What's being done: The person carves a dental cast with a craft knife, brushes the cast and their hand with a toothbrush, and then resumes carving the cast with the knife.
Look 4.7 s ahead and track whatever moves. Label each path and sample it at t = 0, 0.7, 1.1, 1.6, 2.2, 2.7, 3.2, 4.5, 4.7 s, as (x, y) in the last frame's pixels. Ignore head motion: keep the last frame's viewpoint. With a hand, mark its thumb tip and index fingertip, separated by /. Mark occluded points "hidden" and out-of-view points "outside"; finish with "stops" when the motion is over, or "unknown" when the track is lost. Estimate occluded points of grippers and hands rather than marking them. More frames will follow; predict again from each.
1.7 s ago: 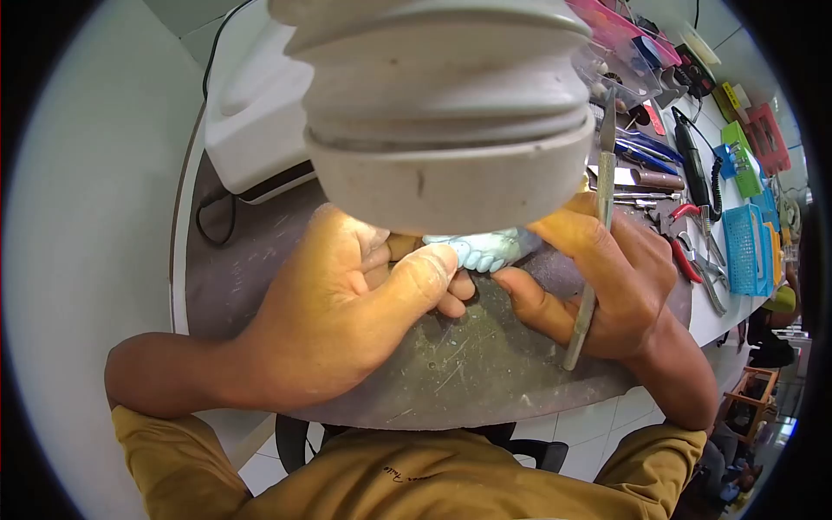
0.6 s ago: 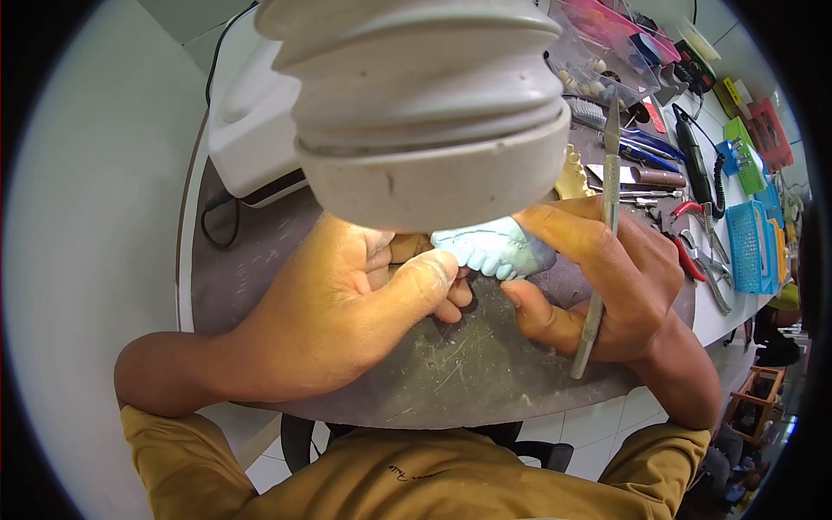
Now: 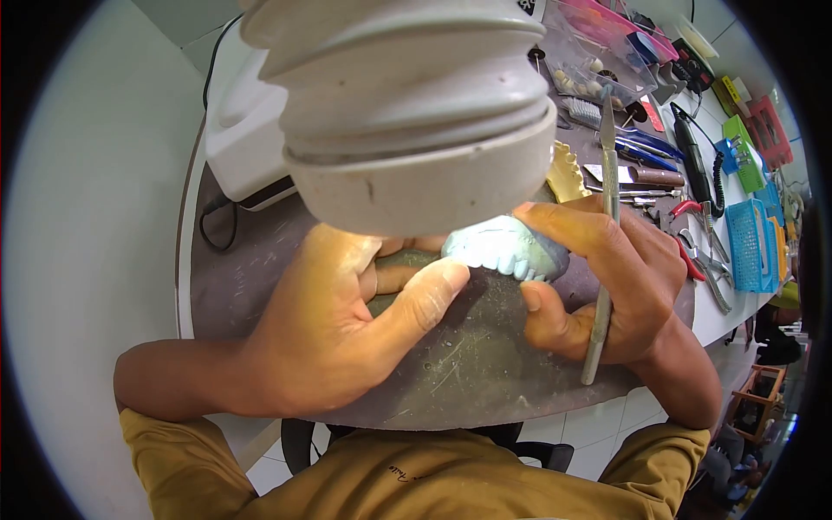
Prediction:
blue dental cast: (503, 248) (522, 258) (529, 242) (504, 235) (505, 237) (495, 245) (496, 244) (500, 247) (505, 248)
metal craft knife: (608, 242) (624, 238) (630, 230) (623, 227) (627, 225) (617, 229) stops
left hand: (451, 261)/(476, 212) (462, 262)/(492, 217) (468, 266)/(486, 210) (442, 281)/(451, 161) (444, 285)/(461, 159) (436, 286)/(444, 149) (427, 284)/(444, 149) (445, 295)/(462, 164) (441, 292)/(478, 200)
right hand: (526, 280)/(537, 203) (562, 246)/(552, 219) (558, 248)/(553, 202) (521, 274)/(541, 191) (522, 277)/(544, 194) (520, 281)/(536, 204) (529, 274)/(532, 202) (539, 279)/(537, 206) (535, 282)/(541, 207)

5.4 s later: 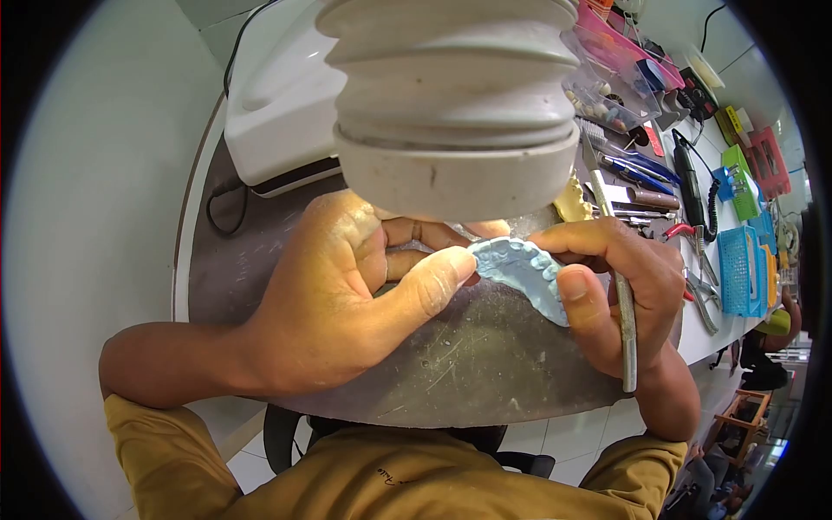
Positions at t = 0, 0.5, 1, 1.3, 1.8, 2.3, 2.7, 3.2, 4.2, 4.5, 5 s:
blue dental cast: (523, 270) (521, 276) (499, 316) (494, 334) (492, 334) (493, 333) (496, 330) (491, 339) stops
metal craft knife: (616, 256) (613, 284) (602, 401) (499, 418) (498, 414) (491, 412) (511, 416) (513, 405) (506, 406) stops
left hand: (468, 261)/(488, 214) (484, 274)/(499, 218) (463, 315)/(474, 280) (451, 347)/(447, 315) (450, 352)/(442, 327) (450, 354)/(443, 326) (449, 345)/(447, 319) (446, 333)/(448, 307) (448, 337)/(449, 310) stops
right hand: (556, 267)/(546, 238) (544, 263)/(537, 250) (574, 416)/(608, 367) (481, 401)/(516, 403) (479, 411)/(512, 410) (466, 408)/(502, 411) (486, 424)/(526, 415) (497, 404)/(524, 395) (494, 403)/(518, 399) (493, 410)/(519, 403) (495, 412)/(521, 404)

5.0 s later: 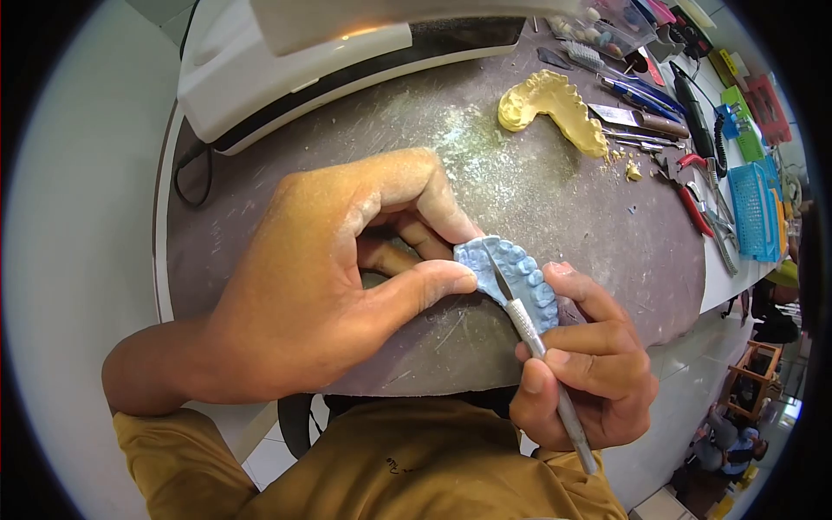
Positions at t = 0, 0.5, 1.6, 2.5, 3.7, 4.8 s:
metal craft knife: (539, 357) (549, 355) (547, 365) (543, 372) (579, 382) (585, 370)
left hand: (461, 273)/(463, 242) (467, 288)/(456, 246) (468, 301)/(466, 260) (468, 304)/(463, 261) (466, 288)/(492, 220) (455, 283)/(499, 220)
right hand: (526, 361)/(555, 349) (534, 358)/(561, 346) (530, 360)/(554, 351) (519, 373)/(554, 367) (542, 350)/(585, 337) (533, 331)/(577, 336)

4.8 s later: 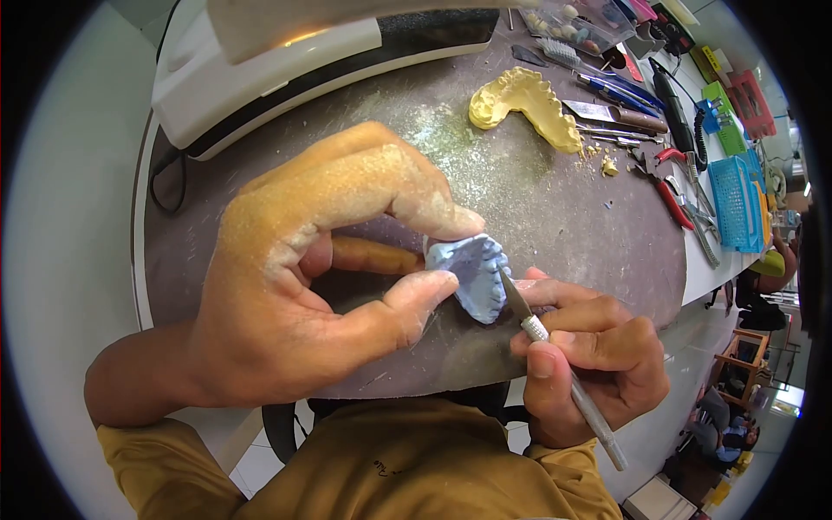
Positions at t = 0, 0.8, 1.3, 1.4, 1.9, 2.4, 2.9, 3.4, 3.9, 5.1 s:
blue dental cast: (472, 273) (478, 268) (473, 267) (472, 266) (473, 269) (433, 272) (429, 273) (440, 271) (452, 270) (460, 287)
metal craft knife: (563, 368) (565, 373) (559, 366) (559, 364) (560, 363) (539, 372) (512, 370) (523, 366) (536, 371) (565, 356)
left hand: (426, 285)/(468, 219) (444, 288)/(465, 205) (434, 281)/(470, 202) (430, 282)/(466, 203) (433, 278)/(474, 201) (445, 234)/(463, 175) (416, 228)/(452, 185) unknown
right hand: (509, 330)/(554, 334) (514, 329)/(561, 322) (508, 330)/(548, 326) (507, 325)/(545, 324) (510, 325)/(544, 322) (495, 340)/(538, 338) (485, 349)/(505, 341) (492, 344)/(515, 335) (502, 346)/(534, 331) (538, 348)/(571, 338)

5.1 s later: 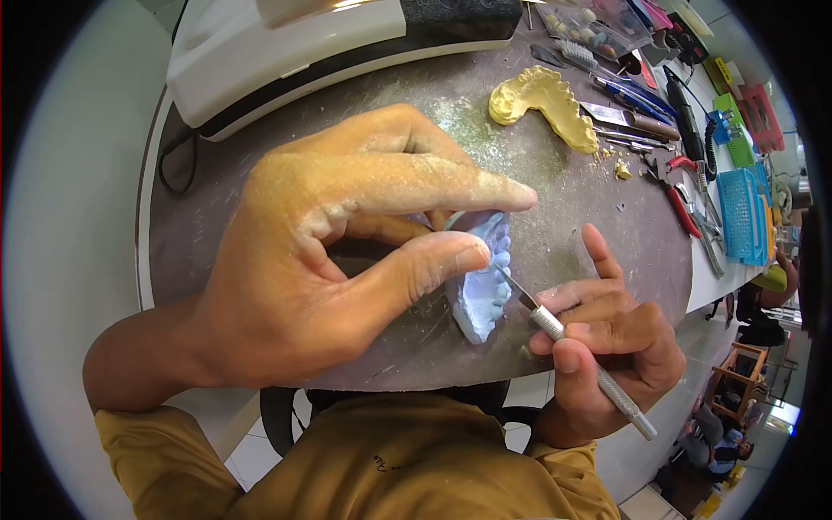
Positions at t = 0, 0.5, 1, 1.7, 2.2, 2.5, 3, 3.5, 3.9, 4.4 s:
blue dental cast: (480, 277) (480, 274) (487, 267) (487, 261) (487, 263) (487, 268) (486, 267) (486, 271) (486, 282) (472, 260)
metal craft knife: (577, 352) (597, 350) (625, 332) (614, 340) (613, 344) (611, 347) (609, 348) (610, 351) (623, 366) (575, 381)
left hand: (473, 255)/(512, 196) (472, 243)/(516, 196) (472, 334)/(532, 181) (449, 336)/(524, 191) (465, 344)/(532, 199) (463, 347)/(536, 202) (457, 347)/(529, 205) (459, 345)/(524, 208) (444, 336)/(535, 220) (456, 325)/(494, 176)
right hand: (553, 342)/(582, 335) (558, 332)/(595, 332) (594, 344)/(606, 291) (570, 307)/(595, 297) (571, 314)/(591, 306) (567, 322)/(594, 312) (561, 321)/(594, 315) (563, 328)/(596, 317) (589, 365)/(615, 328) (515, 351)/(564, 334)

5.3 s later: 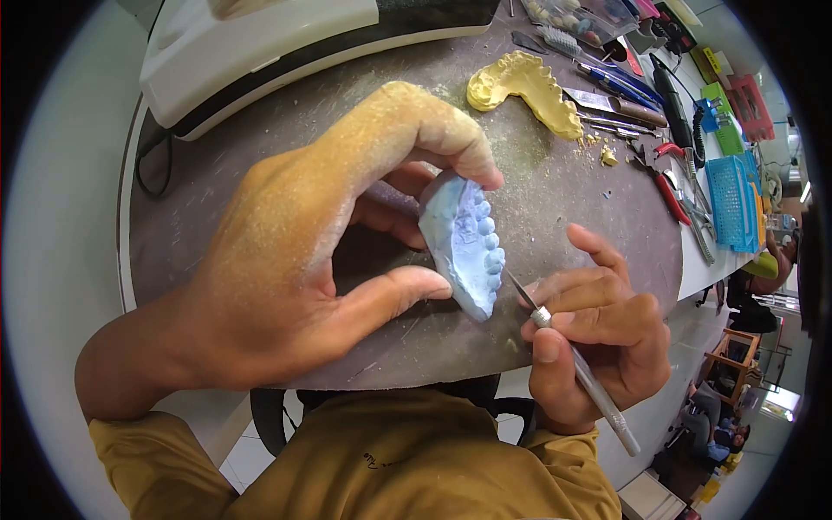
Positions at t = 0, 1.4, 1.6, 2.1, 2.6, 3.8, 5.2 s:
blue dental cast: (464, 244) (470, 229) (469, 234) stops
metal craft knife: (576, 363) (562, 356) (560, 357) (572, 350) (579, 357) (567, 353) (569, 362)
left hand: (448, 293)/(475, 161) (450, 308)/(507, 144) (458, 313)/(503, 149) (477, 308)/(525, 158) (457, 307)/(522, 166) (465, 313)/(516, 158) (456, 311)/(517, 170)
right hand: (526, 331)/(569, 318) (507, 336)/(554, 321) (503, 333)/(552, 320) (516, 325)/(564, 321) (528, 325)/(565, 324) (509, 324)/(553, 315) (517, 330)/(557, 322)

